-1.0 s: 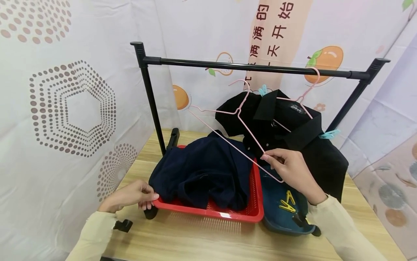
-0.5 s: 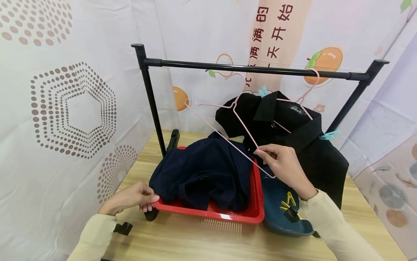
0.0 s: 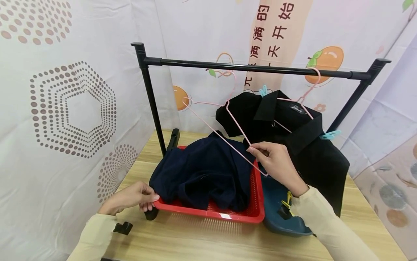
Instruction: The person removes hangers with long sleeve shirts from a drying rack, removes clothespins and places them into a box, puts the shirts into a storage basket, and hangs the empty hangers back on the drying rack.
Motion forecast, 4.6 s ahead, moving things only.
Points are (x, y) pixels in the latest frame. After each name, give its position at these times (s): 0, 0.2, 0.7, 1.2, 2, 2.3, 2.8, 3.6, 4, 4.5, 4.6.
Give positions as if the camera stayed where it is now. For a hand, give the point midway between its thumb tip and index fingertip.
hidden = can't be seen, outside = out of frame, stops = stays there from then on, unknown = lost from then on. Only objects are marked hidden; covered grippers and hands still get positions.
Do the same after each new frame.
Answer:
pink wire hanger: (226, 122) (224, 122) (213, 119) (205, 112) (197, 116) (196, 115) (190, 109) stops
left hand: (152, 205) (152, 204) (152, 204) (152, 204) (152, 205) (150, 203) (154, 179) (162, 170) (160, 166) (165, 156) (166, 154)
right hand: (249, 151) (246, 150) (235, 146) (225, 140) (212, 137) (212, 144) (249, 169) (256, 173) (256, 164) (245, 158) (244, 157)

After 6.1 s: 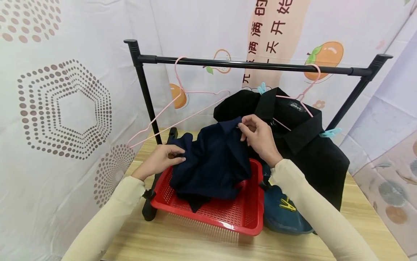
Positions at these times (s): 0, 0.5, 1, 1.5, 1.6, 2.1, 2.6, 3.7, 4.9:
navy blue shirt: (211, 162) (206, 177) (208, 177) (209, 176) (210, 176) (210, 176) (210, 176) (215, 178) (215, 179)
left hand: (182, 158) (177, 181) (175, 191) (172, 170) (171, 162) (175, 158) (173, 151) (189, 184) (187, 151)
right hand: (238, 124) (235, 187) (240, 188) (244, 178) (245, 171) (235, 150) (234, 152) (236, 193) (239, 155)

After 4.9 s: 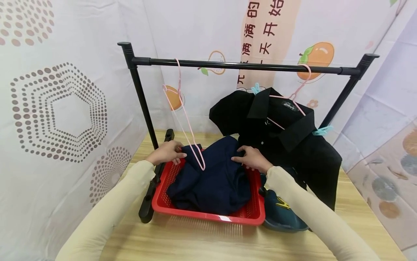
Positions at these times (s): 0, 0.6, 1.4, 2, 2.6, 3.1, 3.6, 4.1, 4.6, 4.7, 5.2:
navy blue shirt: (211, 178) (210, 178) (209, 184) stops
left hand: (183, 152) (181, 151) (167, 193) (171, 202) (184, 173) (184, 181) (182, 177) (163, 184) (154, 193) stops
right hand: (234, 155) (235, 150) (242, 185) (242, 195) (239, 176) (244, 190) (240, 183) (252, 174) (273, 159) (276, 158) (292, 147)

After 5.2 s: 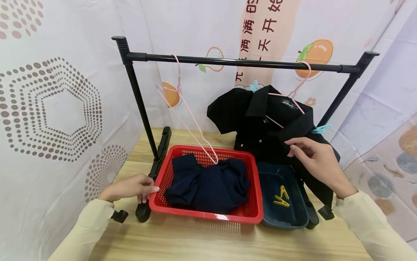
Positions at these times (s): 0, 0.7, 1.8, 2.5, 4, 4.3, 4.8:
black collared shirt: (278, 135) (278, 135) (278, 135) (274, 134) (248, 140) (253, 138) (242, 154)
pink wire hanger: (289, 101) (289, 101) (289, 101) (286, 100) (255, 101) (263, 97) (247, 118)
light blue clothespin: (321, 130) (321, 130) (321, 130) (321, 130) (293, 123) (303, 123) (287, 140)
left hand: (150, 195) (148, 201) stops
right hand: (291, 146) (324, 130) (330, 144) (333, 149) (308, 141) (316, 143) (300, 159)

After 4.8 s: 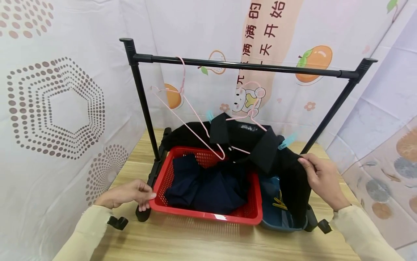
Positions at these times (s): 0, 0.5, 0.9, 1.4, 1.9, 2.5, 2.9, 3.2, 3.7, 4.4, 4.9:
black collared shirt: (243, 155) (226, 155) (221, 152) (218, 160) (214, 173) (213, 177) (213, 177) (212, 179) stops
pink wire hanger: (248, 120) (224, 132) (217, 129) (217, 135) (215, 152) (214, 156) (213, 156) (212, 159) (211, 164) stops
light blue clothespin: (287, 142) (263, 148) (262, 145) (261, 153) (255, 167) (251, 171) stops
left hand: (149, 203) (149, 203) (150, 203) (149, 204) (149, 203) (142, 182) (151, 174) (155, 178) (159, 184) (161, 187) (163, 186)
right hand: (300, 162) (279, 167) (279, 164) (276, 171) (269, 184) (267, 189) (266, 189) (265, 190) (264, 190) (264, 187) (262, 183)

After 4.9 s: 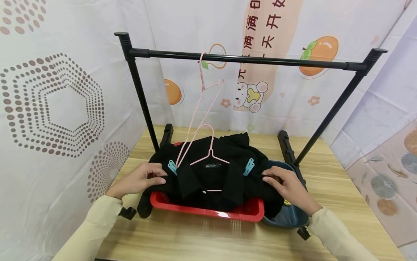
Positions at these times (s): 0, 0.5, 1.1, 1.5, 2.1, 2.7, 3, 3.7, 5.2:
light blue clothespin: (249, 167) (249, 167) (249, 169) (248, 170) (248, 172) (248, 172) (249, 170) (254, 165) (267, 167)
right hand: (263, 180) (258, 173) (252, 170) (251, 170) (251, 171) (252, 170) (252, 168) (260, 165) (270, 166)

